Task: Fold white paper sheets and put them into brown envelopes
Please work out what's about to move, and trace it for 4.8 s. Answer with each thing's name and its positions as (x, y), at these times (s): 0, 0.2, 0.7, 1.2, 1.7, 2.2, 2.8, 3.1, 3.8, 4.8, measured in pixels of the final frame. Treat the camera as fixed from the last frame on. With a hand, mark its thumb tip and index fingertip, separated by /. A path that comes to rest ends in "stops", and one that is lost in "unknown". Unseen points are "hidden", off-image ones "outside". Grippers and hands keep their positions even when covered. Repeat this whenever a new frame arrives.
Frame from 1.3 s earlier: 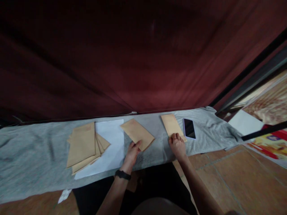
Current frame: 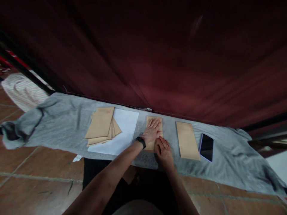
left hand: (161, 132)/(162, 123) (161, 128)/(163, 121) (161, 131)/(163, 124) (160, 138)/(164, 131) (159, 148)/(163, 140) (156, 155)/(160, 146) (152, 153)/(156, 151) stops
right hand: (158, 147)/(157, 139) (158, 147)/(157, 139) (158, 147)/(156, 139) (160, 146)/(157, 141) (161, 146)/(158, 146) stops

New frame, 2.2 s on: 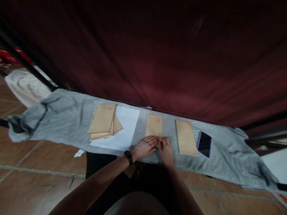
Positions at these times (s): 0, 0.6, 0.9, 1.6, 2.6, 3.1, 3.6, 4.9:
left hand: (156, 150)/(160, 142) (152, 148)/(156, 146) stops
right hand: (161, 143)/(158, 142) (161, 144)/(158, 143) (161, 145)/(158, 143) (161, 144)/(158, 142) (160, 144)/(157, 141) (158, 141)/(154, 136) (152, 125)/(151, 119) (154, 141)/(151, 134)

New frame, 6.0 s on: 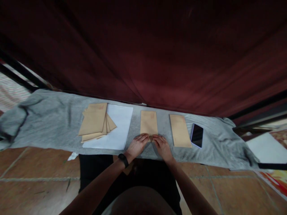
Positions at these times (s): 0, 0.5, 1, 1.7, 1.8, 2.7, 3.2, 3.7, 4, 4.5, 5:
left hand: (145, 143)/(151, 139) (149, 150)/(151, 140) (145, 152)/(146, 140) (150, 142)/(152, 136) (152, 138)/(155, 133) (155, 121)/(156, 115) (154, 129)/(157, 123) (154, 138)/(156, 131) (154, 143)/(155, 134) (151, 157)/(149, 140) (151, 157)/(149, 141)
right hand: (155, 141)/(151, 140) (151, 148)/(149, 140) (154, 149)/(154, 141) (150, 149)/(148, 142) (150, 149)/(148, 142) (150, 148)/(147, 140) (150, 148)/(148, 140) (150, 148)/(147, 142) (150, 149)/(148, 142) (150, 149)/(148, 141) (154, 149)/(153, 141)

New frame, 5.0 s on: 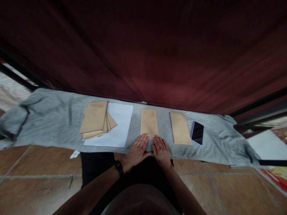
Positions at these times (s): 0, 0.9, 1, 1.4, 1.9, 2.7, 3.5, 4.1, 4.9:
left hand: (151, 154)/(150, 139) (150, 155)/(148, 140) (149, 154)/(147, 140) (148, 155)/(146, 139) (147, 154)/(146, 140) (153, 130)/(154, 123) (155, 120)/(155, 113) (154, 134)/(156, 128) (153, 153)/(153, 138)

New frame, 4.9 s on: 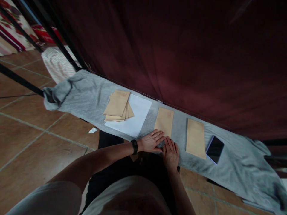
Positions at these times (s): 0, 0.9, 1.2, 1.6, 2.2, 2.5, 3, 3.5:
left hand: (162, 152)/(165, 138) (158, 151)/(162, 139) (156, 148)/(159, 137) (157, 147)/(160, 137) (158, 148)/(162, 138) (158, 148)/(162, 138) (157, 146)/(162, 137) (155, 145)/(161, 136)

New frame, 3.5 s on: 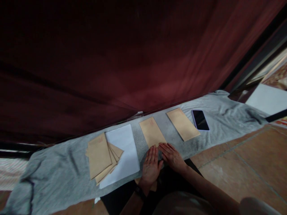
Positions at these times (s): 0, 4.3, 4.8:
right hand: (163, 155)/(158, 148) (149, 146)/(146, 138) (151, 139)/(148, 133)

